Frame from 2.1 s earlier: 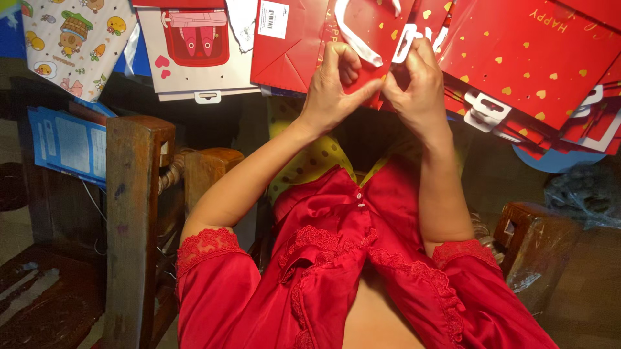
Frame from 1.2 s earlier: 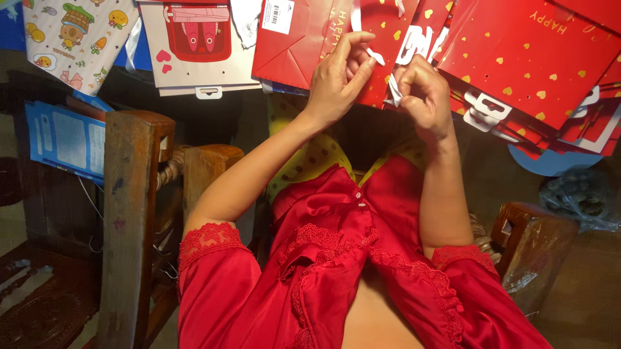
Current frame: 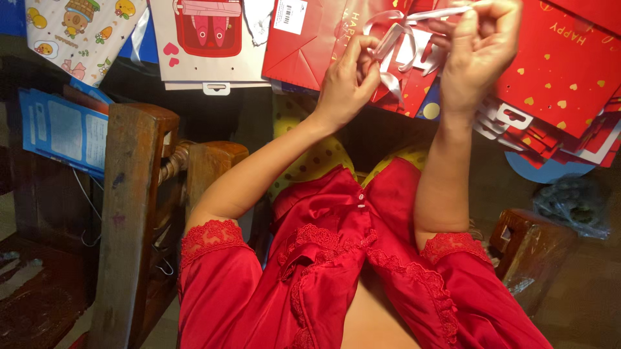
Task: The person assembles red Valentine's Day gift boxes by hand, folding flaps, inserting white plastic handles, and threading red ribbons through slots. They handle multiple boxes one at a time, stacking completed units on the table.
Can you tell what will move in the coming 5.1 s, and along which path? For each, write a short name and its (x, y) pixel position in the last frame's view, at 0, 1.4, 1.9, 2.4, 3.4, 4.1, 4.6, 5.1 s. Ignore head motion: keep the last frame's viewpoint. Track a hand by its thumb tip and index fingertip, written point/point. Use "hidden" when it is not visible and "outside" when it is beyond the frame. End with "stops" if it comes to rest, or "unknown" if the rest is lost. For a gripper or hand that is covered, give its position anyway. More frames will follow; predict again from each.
red Valentine gift bag with white handles: (344, 48) (351, 53) (347, 55) (347, 55) (327, 57) (379, 50) (378, 52) (386, 50)
white ribbon: (412, 21) (401, 44) (402, 51) (397, 46) (385, 42) (380, 60) (377, 71) (385, 34)
left hand: (376, 65)/(375, 46) (387, 83)/(370, 84) (386, 82)/(373, 82) (386, 82)/(374, 80) (372, 81)/(362, 81) (306, 43)/(322, 27) (361, 85)/(357, 46) (358, 51)/(361, 36)
right hand: (472, 4)/(475, 6) (397, 79)/(401, 73) (417, 58)/(418, 60) (408, 58)/(412, 19) (406, 99)/(452, 66) (412, 84)/(417, 78) (403, 86)/(393, 63) (400, 97)/(402, 79)

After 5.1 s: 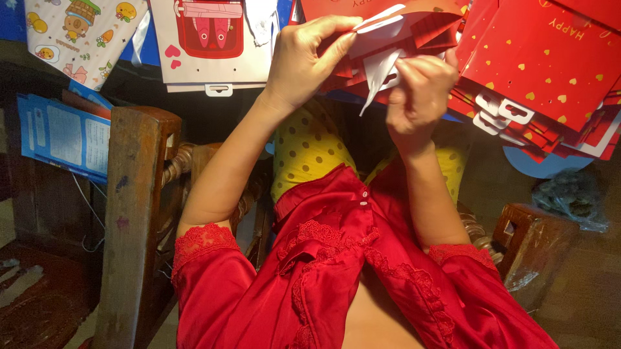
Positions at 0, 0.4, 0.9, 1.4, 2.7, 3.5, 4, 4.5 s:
red Valentine gift bag with white handles: (380, 29) (383, 26) (383, 29) (381, 29) (225, 39) stops
red Valentine gift bag with white handles: hidden hidden hidden hidden (380, 43) (364, 54) (356, 52) (357, 52)
white ribbon: (380, 16) (399, 32) (388, 19) (403, 67) hidden (219, 72) stops
left hand: (353, 35)/(356, 20) (373, 56)/(375, 37) (359, 43)/(359, 25) (380, 96)/(386, 70) (226, 16)/outside (413, 95)/(424, 50) (378, 74)/(390, 38) (397, 94)/(401, 52)
right hand: (396, 83)/(397, 64) (382, 72)/(384, 70) (450, 50)/(497, 10) (421, 62)/(429, 35) (251, 107)/(237, 74) (446, 82)/(465, 54) (427, 81)/(457, 50) (442, 69)/(465, 35)

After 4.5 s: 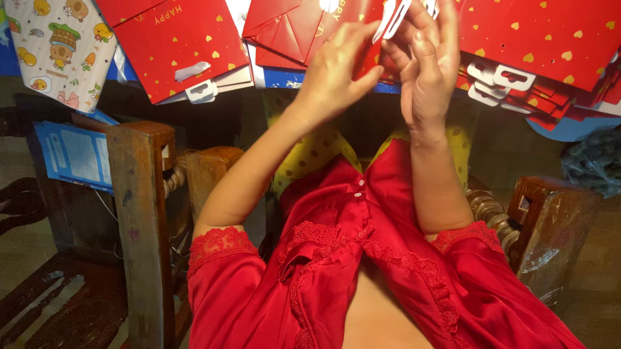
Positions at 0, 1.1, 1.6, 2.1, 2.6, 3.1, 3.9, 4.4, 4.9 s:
red Valentine gift bag with white handles: (325, 29) (308, 45) (282, 40) (164, 51) (173, 30) stops
red Valentine gift bag with white handles: hidden (387, 34) (387, 34) (387, 34) (387, 34) (344, 31) (343, 42) (346, 40) (340, 39)
right hand: (421, 34)/outside (343, 96)/(327, 86) (359, 73)/(369, 34) (249, 83)/(239, 45) (354, 89)/(354, 60) (374, 110)/(394, 69) (354, 126)/(347, 101) (389, 105)/(435, 63) (386, 82)/(392, 51)

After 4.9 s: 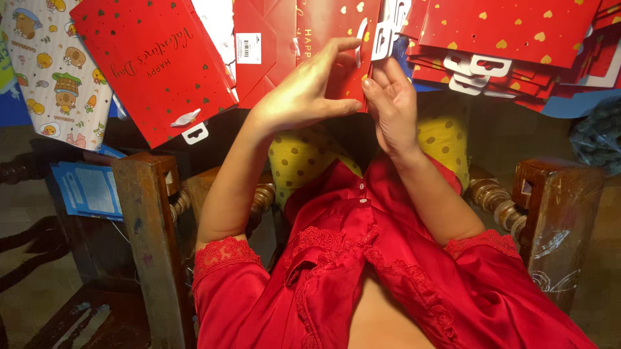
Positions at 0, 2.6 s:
right hand: (365, 83)/(367, 52) (260, 93)/(254, 37)

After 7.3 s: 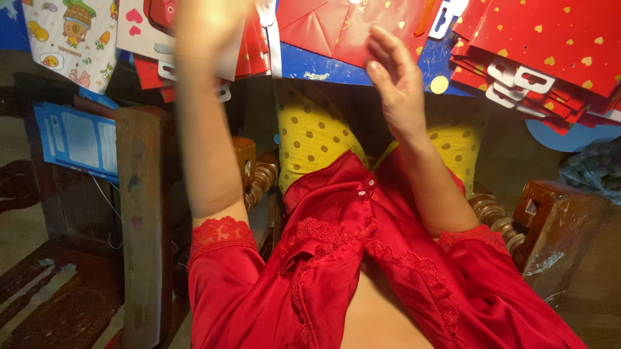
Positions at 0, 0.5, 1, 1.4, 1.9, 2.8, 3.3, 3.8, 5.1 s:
white and pink gift bag with shoe picture: (175, 24) (188, 18) (188, 18) (188, 18) (188, 18) (188, 18) (188, 18) hidden hidden
red Valentine gift bag with red handles: (354, 27) (358, 25) (320, 24) (362, 20) (375, 29) (379, 30) (252, 27) (200, 4) (200, 4)
red gift bag with gold hearts, no handles: (548, 39) (548, 39) (548, 39) (548, 39) (548, 39) (548, 39) (548, 39) (548, 39) (523, 31)
left hand: (291, 30)/(283, 22) (424, 46)/outside (316, 40)/(320, 25) (317, 73)/(312, 48) (317, 84)/(315, 71) (361, 95)/(377, 69) (247, 60)/(250, 57) (284, 61)/(252, 40) (470, 81)/(481, 68)
right hand: (370, 66)/(375, 32) (428, 80)/(455, 40) (419, 72)/(441, 31) (423, 42)/(399, 14) (422, 37)/(436, 8) (406, 54)/(391, 42) (363, 94)/(346, 42) (375, 92)/(376, 55) (529, 76)/(583, 33)

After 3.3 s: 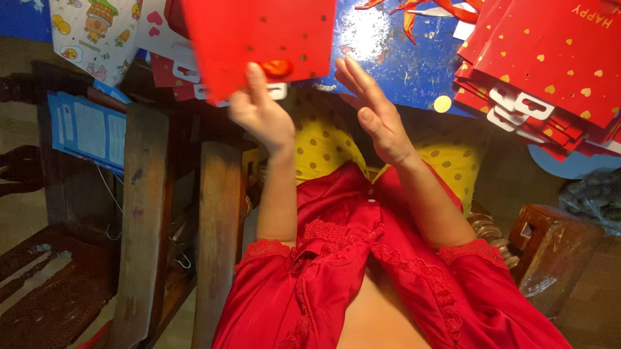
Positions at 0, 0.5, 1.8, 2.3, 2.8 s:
red Valentine gift bag with red handles: (262, 39) (213, 17) stops
red gift bag with gold hearts, no handles: (555, 48) (555, 48) (518, 68) (395, 38) (340, 30)
left hand: (255, 70)/(258, 67) (290, 75)/(260, 54) (466, 110)/(477, 99) (359, 46)/(358, 33) outside
right hand: (364, 113)/(351, 61) (376, 111)/(380, 76) (525, 108)/(578, 72) (382, 88)/(378, 66) (321, 20)/outside

